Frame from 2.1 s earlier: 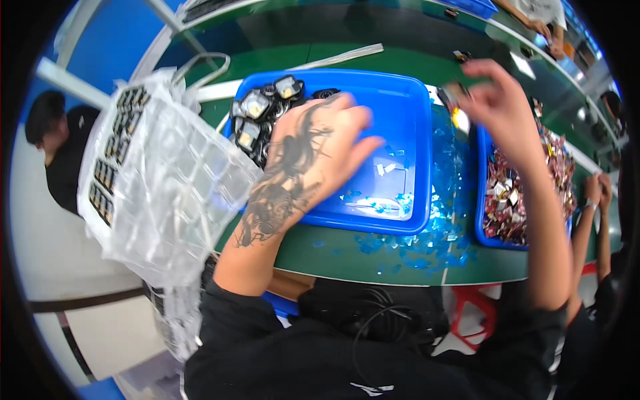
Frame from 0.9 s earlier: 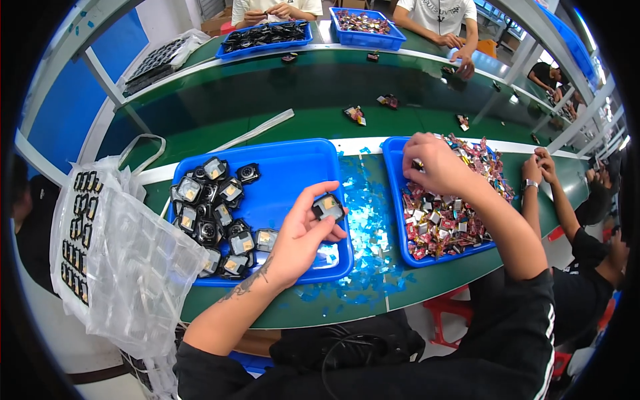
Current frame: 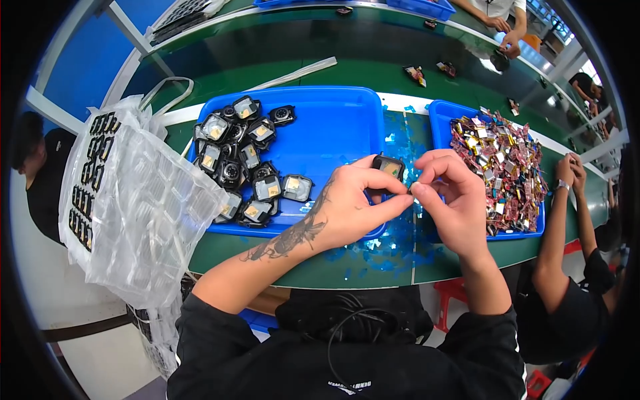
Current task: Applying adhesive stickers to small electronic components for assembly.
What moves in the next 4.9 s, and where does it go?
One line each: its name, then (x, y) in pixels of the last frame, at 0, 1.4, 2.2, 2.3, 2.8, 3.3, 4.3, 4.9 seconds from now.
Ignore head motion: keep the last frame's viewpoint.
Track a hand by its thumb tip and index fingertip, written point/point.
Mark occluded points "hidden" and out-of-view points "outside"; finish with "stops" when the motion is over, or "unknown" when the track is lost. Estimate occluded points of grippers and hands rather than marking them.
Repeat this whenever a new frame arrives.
black square watch case: (388, 168) (401, 165) (417, 183) (414, 179) (407, 165) (405, 190) (413, 119) (425, 73)
red circuit board with silver battery: (412, 192) (395, 187) (406, 205) (408, 205) (418, 197) (424, 208) (417, 119) (427, 70)
black square watch case: (296, 187) (296, 187) (296, 187) (296, 187) (296, 187) (296, 187) hidden (342, 143)
left hand: (407, 208)/(403, 197) (396, 189)/(409, 156) (400, 195)/(414, 165) (397, 193)/(412, 164) (398, 204)/(419, 183) (402, 218)/(406, 207) (317, 179)/(323, 147) (355, 151)/(359, 130)
right hand: (414, 190)/(423, 183) (407, 186)/(412, 179) (413, 194)/(437, 196) (410, 192)/(435, 191) (426, 208)/(432, 195) (415, 223)/(429, 210) (417, 125)/(419, 93) (447, 81)/(455, 82)

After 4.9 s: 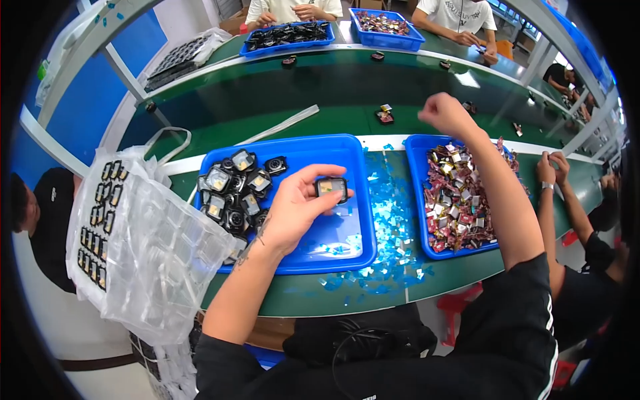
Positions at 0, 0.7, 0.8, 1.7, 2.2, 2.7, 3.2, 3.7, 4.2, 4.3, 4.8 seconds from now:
black square watch case: (331, 189) (342, 197) (344, 197) (358, 216) (362, 226) (361, 226) (362, 228) (368, 226) (374, 216) (367, 208) (379, 214)
red circuit board with silver battery: hidden (461, 137) (454, 157) (390, 227) (395, 235) (393, 232) (395, 234) (397, 241) (407, 225) (405, 229) (401, 236)
left hand: (343, 194)/(345, 175) (343, 194)/(348, 179) (345, 195)/(353, 176) (378, 231)/(380, 222) (385, 244)/(386, 237) (384, 241)/(384, 233) (384, 241)/(385, 233) (381, 243)/(388, 233) (380, 227)/(381, 191) (371, 219)/(369, 183) (373, 221)/(377, 193)
right hand: (421, 114)/(429, 113) (469, 143)/(467, 133) (459, 161)/(454, 151) (396, 227)/(393, 222) (396, 225)/(397, 231) (399, 227)/(399, 232) (402, 227)/(402, 229) (405, 213)/(405, 203) (418, 215)/(416, 211) (418, 215)/(413, 212) (408, 219)/(402, 216)

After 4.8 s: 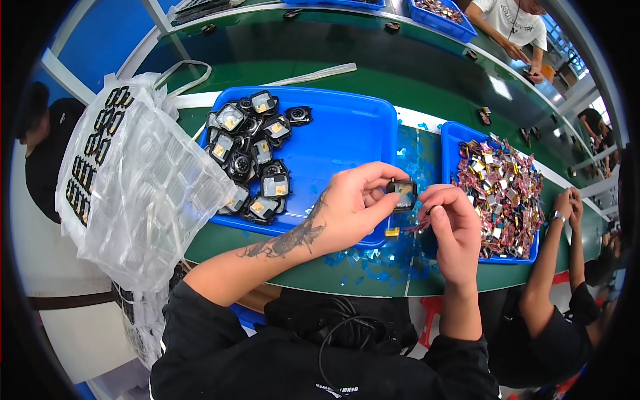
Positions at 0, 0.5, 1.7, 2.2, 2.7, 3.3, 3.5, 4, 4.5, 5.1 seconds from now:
black square watch case: (402, 194) (394, 187) (450, 205) (450, 204) (441, 196) (447, 208) (447, 212) (443, 208) (441, 206) (398, 194)
red circuit board with silver battery: (419, 225) (393, 241) (446, 222) (444, 219) (444, 225) (458, 229) (459, 231) (454, 218) (445, 212) (395, 197)
left hand: (392, 200)/(402, 171) (391, 190)/(394, 172) (404, 223)/(418, 185) (402, 221)/(417, 186) (399, 206)/(413, 174) (402, 225)/(423, 211) (400, 225)/(419, 213) (404, 225)/(413, 206) (405, 229)/(414, 180) (402, 218)/(407, 173)
right hand: (431, 208)/(425, 203) (401, 238)/(401, 234) (421, 221)/(426, 214) (414, 216)/(423, 215) (430, 218)/(443, 202) (429, 229)/(433, 219) (433, 231)/(437, 222) (423, 223)/(440, 213) (422, 221)/(441, 216) (409, 219)/(427, 194)

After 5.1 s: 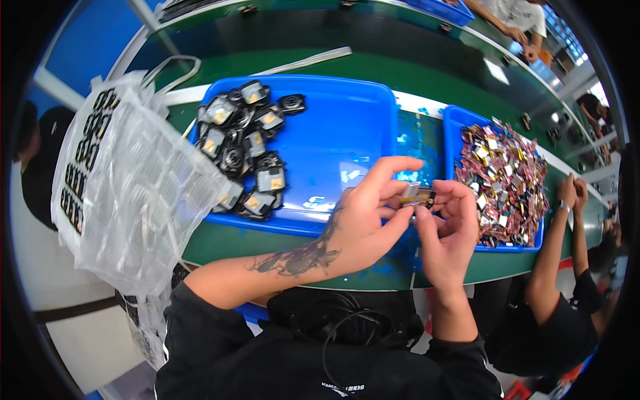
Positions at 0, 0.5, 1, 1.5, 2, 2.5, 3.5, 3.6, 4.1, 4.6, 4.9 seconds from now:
black square watch case: (420, 196) (438, 78) (516, 110) stops
red circuit board with silver battery: (416, 199) (433, 77) (514, 109) stops
black square watch case: (270, 179) (320, 182) (390, 186) (398, 178) (414, 187) (404, 180) (436, 182) (436, 181) (441, 191) (439, 190) (436, 194)
red circuit board with silver battery: hidden hidden (488, 125) (540, 145) (436, 206) (433, 204) (439, 207) (438, 206) (440, 215) stops
left hand: (410, 211)/(414, 163) (287, 188)/(282, 165) (383, 178)/(394, 167) (392, 186)/(403, 166) (413, 222)/(416, 208) (413, 208)/(410, 203) (409, 208)/(417, 169) (407, 207)/(417, 168) (407, 210)/(420, 174) (402, 209)/(425, 196) (398, 209)/(422, 196)
right hand: (416, 211)/(435, 184) (423, 86)/(438, 77) (466, 145)/(470, 131) (503, 146)/(502, 145) (421, 206)/(427, 202) (439, 210)/(433, 195) (419, 198)/(424, 192) (417, 197)/(422, 191) (418, 195)/(444, 195) (425, 221)/(431, 210) (427, 217)/(428, 211)

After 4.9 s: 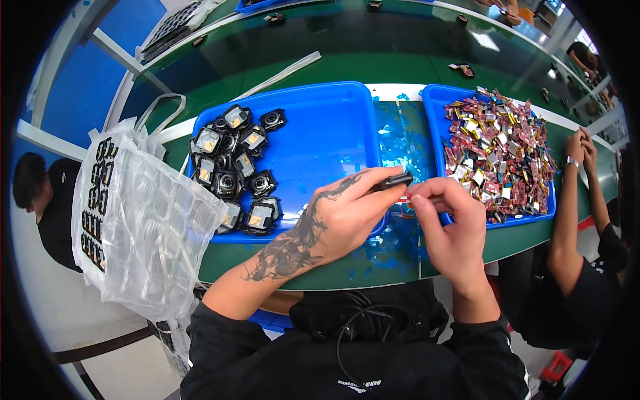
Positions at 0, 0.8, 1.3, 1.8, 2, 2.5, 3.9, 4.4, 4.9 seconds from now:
black square watch case: (396, 181) (404, 191) (387, 130) (395, 62) (444, 66) stops
red circuit board with silver battery: (406, 200) (416, 191) (397, 136) (398, 58) (446, 65) stops
black square watch case: (273, 118) (273, 118) (273, 118) (284, 127) (289, 130) (338, 149) (362, 169) (374, 169) (373, 167)
red circuit board with silver battery: hidden hidden hidden hidden hidden (457, 109) (401, 188) (418, 189) (377, 190)
left hand: (384, 201)/(403, 184) (402, 209)/(411, 173) (339, 149)/(341, 108) (291, 148)/(287, 128) (293, 138)/(287, 123) (347, 145)/(361, 130) (391, 200)/(386, 192) (372, 187)/(380, 152) (363, 192)/(362, 156)
right hand: (415, 204)/(415, 198) (412, 204)/(434, 189) (420, 139)/(425, 106) (396, 73)/(408, 62) (424, 68)/(426, 65) (466, 108)/(474, 101) (408, 185)/(404, 168) (418, 193)/(418, 185) (385, 187)/(378, 182)

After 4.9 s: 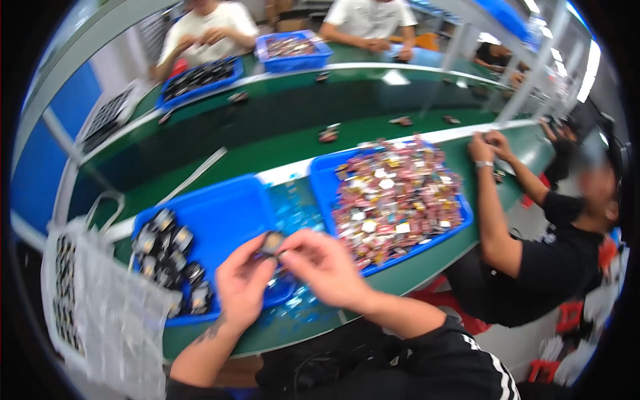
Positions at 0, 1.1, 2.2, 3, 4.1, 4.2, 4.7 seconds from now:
black square watch case: (272, 243) (292, 237) (298, 253) (302, 245) (293, 143) (294, 146) (302, 141)
red circuit board with silver battery: (280, 260) (298, 256) (310, 265) (313, 257) (289, 142) (292, 142) (300, 139)
black square watch case: (182, 238) (182, 238) (182, 238) (182, 238) (182, 238) (182, 238) (181, 222)
left hand: (270, 264)/(264, 235) (289, 259)/(294, 232) (298, 272)/(301, 261) (300, 268)/(304, 241) (217, 269)/(201, 252) (212, 268)/(197, 254) (204, 243)/(199, 225)
right hand: (285, 256)/(280, 253) (299, 249)/(302, 247) (317, 260)/(321, 258) (308, 259)/(321, 241) (289, 151)/(298, 137) (290, 155)/(301, 138) (260, 226)/(257, 219)

